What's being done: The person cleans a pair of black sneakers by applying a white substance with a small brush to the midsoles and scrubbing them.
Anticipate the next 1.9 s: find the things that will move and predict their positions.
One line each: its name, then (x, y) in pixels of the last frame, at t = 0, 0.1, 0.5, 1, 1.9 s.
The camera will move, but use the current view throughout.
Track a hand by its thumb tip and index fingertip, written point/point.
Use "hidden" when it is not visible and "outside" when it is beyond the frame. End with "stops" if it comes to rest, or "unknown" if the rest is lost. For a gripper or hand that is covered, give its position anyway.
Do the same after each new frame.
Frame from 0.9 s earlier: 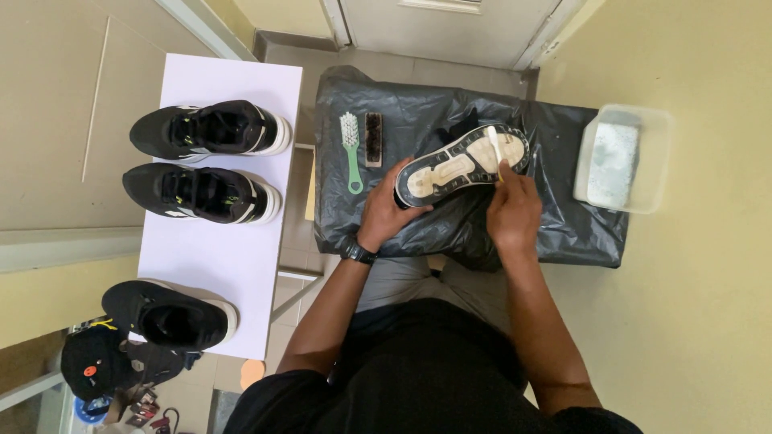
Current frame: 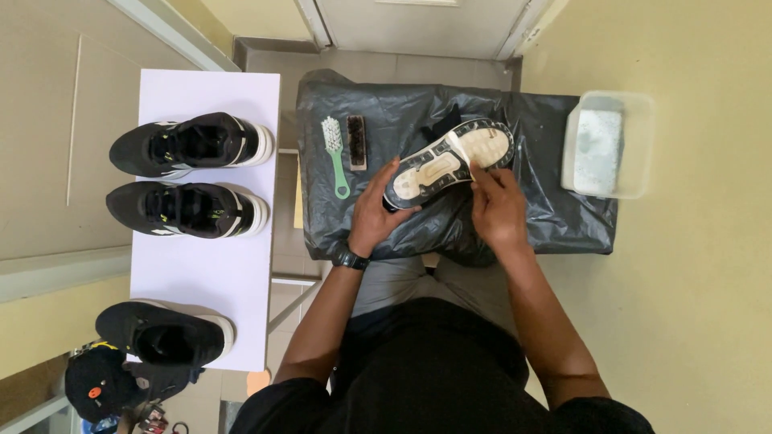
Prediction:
small white and yellow toothbrush: (464, 158) (469, 155) (505, 142) (520, 155) (492, 161)
right hand: (476, 183)/(472, 165) (478, 181)/(478, 163) (508, 171)/(511, 156) (518, 178)/(524, 166) (498, 197)/(495, 175)

